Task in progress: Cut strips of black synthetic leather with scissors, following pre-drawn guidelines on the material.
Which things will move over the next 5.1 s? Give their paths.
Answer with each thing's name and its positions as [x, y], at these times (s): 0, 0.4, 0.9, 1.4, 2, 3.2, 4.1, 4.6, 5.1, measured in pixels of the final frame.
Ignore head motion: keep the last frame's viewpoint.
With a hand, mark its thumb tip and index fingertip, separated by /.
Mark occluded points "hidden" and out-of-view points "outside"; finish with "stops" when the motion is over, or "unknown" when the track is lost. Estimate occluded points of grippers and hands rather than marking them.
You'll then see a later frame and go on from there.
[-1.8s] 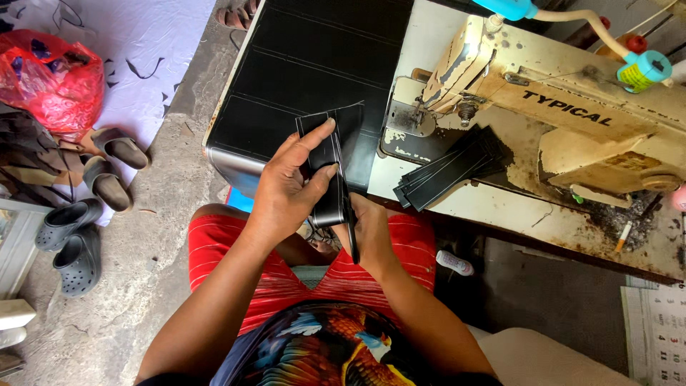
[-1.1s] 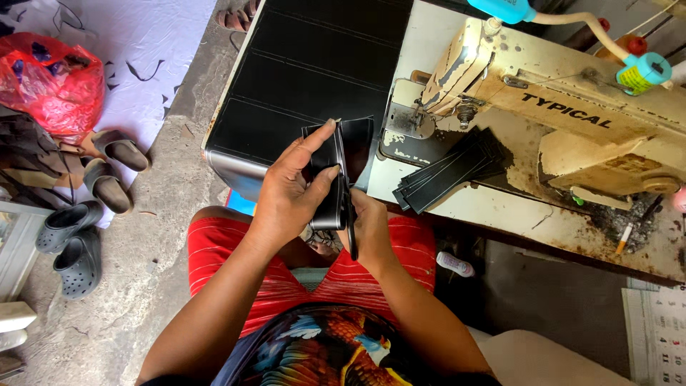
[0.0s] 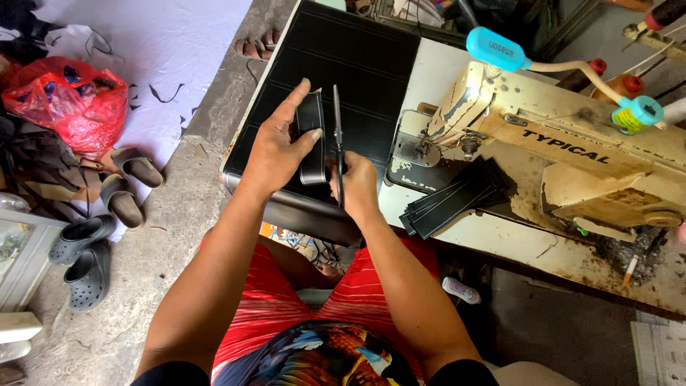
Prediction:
black-handled metal scissors: [339, 143] [359, 142] [375, 182] [322, 234] [320, 234] [325, 233] [526, 219] [387, 246] [344, 238]
black leather strip: [311, 137] [292, 145] [292, 145] [292, 145] [292, 145] [292, 145] [307, 138] [318, 169] [319, 179]
black leather strip: [333, 164] [320, 159] [327, 188] [274, 186] [282, 182] [274, 178] [447, 205] stops
left hand: [317, 132]/[304, 77] [319, 191]/[289, 103] [321, 250]/[294, 173] [289, 201]/[274, 160] [288, 201]/[276, 149] [282, 198]/[274, 157] [321, 175]/[312, 163] [318, 173]/[321, 146] [323, 197]/[322, 155]
right hand: [325, 166]/[328, 176] [328, 166]/[338, 172] [314, 196]/[323, 197] [295, 262]/[305, 253] [296, 261]/[307, 259] [299, 250]/[316, 263] [492, 210]/[516, 219] [360, 266]/[370, 264] [319, 253]/[327, 253]

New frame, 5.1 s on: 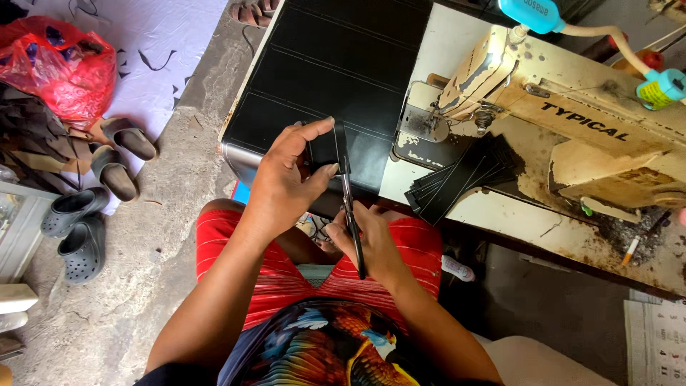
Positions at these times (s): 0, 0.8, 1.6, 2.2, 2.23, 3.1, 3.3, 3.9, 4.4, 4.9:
black-handled metal scissors: [350, 212] [349, 207] [351, 202] [352, 205] [351, 204] [352, 204] [352, 200] stops
black leather strip: [327, 149] [326, 149] [330, 154] [330, 161] [330, 160] [329, 167] [328, 152] [328, 165] [330, 161] [331, 168]
left hand: [330, 169]/[331, 123] [331, 169]/[327, 123] [336, 175]/[334, 130] [334, 164]/[334, 133] [335, 165]/[334, 133] [338, 169]/[333, 126] [342, 177]/[334, 123] [336, 168]/[329, 122] [341, 177]/[333, 122] [339, 173]/[335, 124]
right hand: [325, 227]/[332, 228] [329, 221]/[340, 233] [322, 214]/[336, 232] [323, 216]/[341, 234] [325, 215]/[342, 233] [319, 217]/[335, 232] [323, 215]/[338, 224] stops

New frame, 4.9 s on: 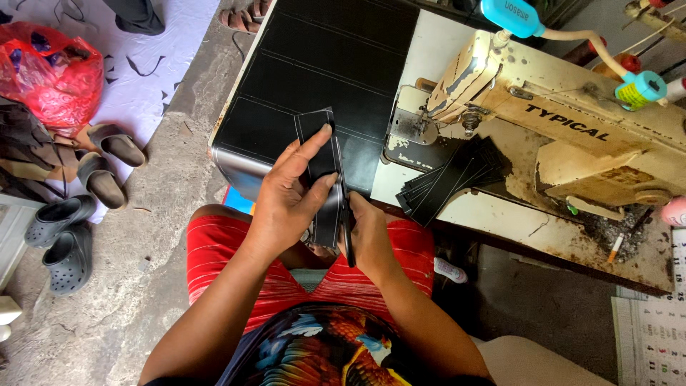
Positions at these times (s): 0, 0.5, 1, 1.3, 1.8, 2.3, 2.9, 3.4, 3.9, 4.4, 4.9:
black-handled metal scissors: [345, 200] [346, 205] [347, 202] [348, 203] [341, 209] [459, 197] [517, 266] [494, 284] [478, 280] [405, 270] [389, 294]
black leather strip: [324, 172] [325, 178] [330, 195] [330, 196] [329, 217] [409, 198] [436, 201] hidden hidden hidden hidden
stack of black leather strips: [453, 179] [453, 179] [453, 179] [453, 179] [453, 179] [453, 179] [472, 170] [496, 175] [528, 175] [519, 169] [519, 169]
left hand: [332, 177]/[327, 128] [330, 177]/[326, 133] [329, 186]/[331, 146] [331, 187]/[333, 147] [327, 212]/[329, 171] [389, 228]/[405, 179] [448, 193]/[441, 164] [509, 169]/[486, 148] [532, 178]/[502, 155] [300, 220]/[300, 212] [299, 212]/[301, 208]
right hand: [321, 217]/[328, 218] [323, 217]/[329, 226] [310, 222]/[322, 219] [308, 226]/[321, 227] [322, 228]/[336, 235] [419, 195]/[429, 193] [494, 246]/[506, 250] [478, 268]/[486, 269] [457, 267]/[462, 265] [384, 272]/[389, 268] [367, 297]/[374, 291]

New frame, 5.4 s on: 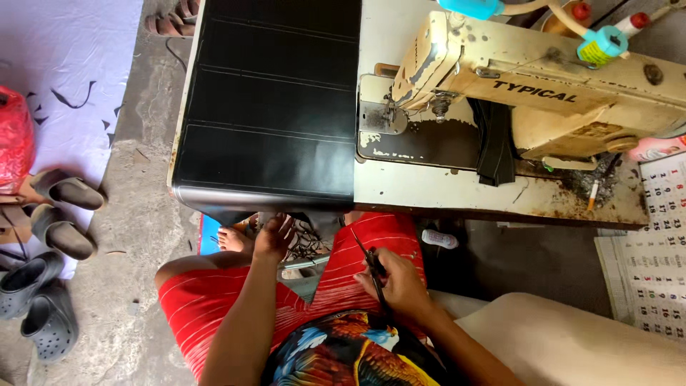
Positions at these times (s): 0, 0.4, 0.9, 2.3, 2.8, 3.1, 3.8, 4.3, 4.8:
black-handled metal scissors: [372, 268] [372, 259] [445, 208] [421, 178] [421, 178] [419, 178] [392, 286] [358, 338] [353, 334]
stack of black leather strips: [495, 137] [495, 137] [495, 137] [385, 16] [392, 7] [385, 19] hidden hidden hidden
large black leather sheet with guidelines: [273, 107] [269, 111] [281, 128] [261, 86] [260, 107] [250, 151] [221, 254] [230, 286] [218, 293]
left hand: [280, 222]/[278, 215] [281, 235]/[280, 224] [273, 264]/[271, 276] [260, 246]/[263, 241] [258, 257]/[243, 245] [242, 293]/[219, 282] [260, 350]/[243, 330] [277, 366]/[261, 342] [280, 368]/[270, 349]
right hand: [357, 278]/[370, 272] [367, 266]/[381, 254] [432, 231]/[461, 226] [407, 42]/[406, 13] [413, 69]/[426, 34] [438, 185]/[444, 171] [386, 318]/[385, 303] [353, 365]/[364, 350] [348, 359]/[367, 350]

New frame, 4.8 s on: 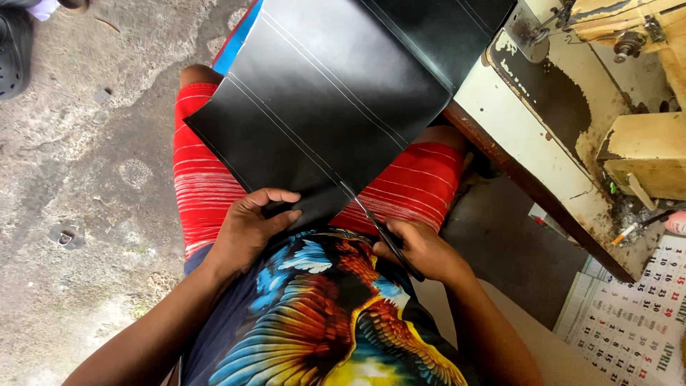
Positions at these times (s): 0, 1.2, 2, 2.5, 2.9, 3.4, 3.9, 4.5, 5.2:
black-handled metal scissors: [381, 229] [380, 228] [375, 223] [364, 212] [364, 213] [362, 211] [364, 212] [358, 207] [356, 206]
large black leather sheet with guidelines: [354, 70] [351, 70] [347, 65] [345, 63] [344, 64] [345, 63] [345, 62] [343, 61] [341, 58]
left hand: [298, 218]/[294, 197] [299, 219]/[296, 198] [295, 214]/[295, 196] [296, 212]/[289, 181] [294, 211]/[286, 180] [294, 212]/[286, 182] [290, 206]/[286, 182] [288, 206]/[276, 169] [284, 202]/[275, 172]
right hand: [372, 246]/[391, 249] [373, 248]/[394, 252] [364, 239]/[388, 246] [353, 230]/[380, 239] [354, 229]/[379, 241] [350, 227]/[377, 238] [354, 229]/[379, 238] [347, 223]/[372, 234] [344, 223]/[371, 234]

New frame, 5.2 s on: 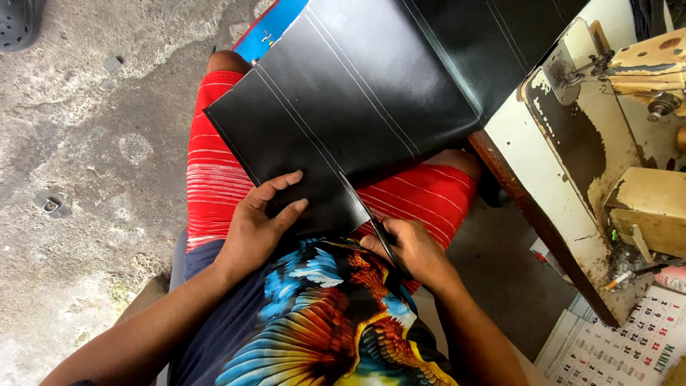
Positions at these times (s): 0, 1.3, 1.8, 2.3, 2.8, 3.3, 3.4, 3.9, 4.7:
black-handled metal scissors: [373, 221] [364, 212] [360, 206] [358, 205] [351, 197] [345, 189] [343, 188] [342, 186] [332, 177]
large black leather sheet with guidelines: [386, 73] [383, 73] [384, 70] [387, 67] [388, 63] [389, 59] [388, 57] [386, 51] [384, 45]
left hand: [304, 208]/[300, 176] [295, 199]/[276, 150] [294, 202]/[271, 149] [295, 203]/[271, 149] [294, 202]/[271, 148] [288, 194]/[264, 143] [287, 194]/[262, 142] [278, 182]/[260, 142] [272, 179]/[250, 138]
right hand: [361, 238]/[385, 251] [353, 226]/[367, 237] [349, 229]/[366, 238] [352, 227]/[371, 236] [341, 220]/[365, 230] [331, 209]/[356, 221] [328, 206]/[353, 217] [329, 209]/[356, 221] [313, 194]/[342, 207]

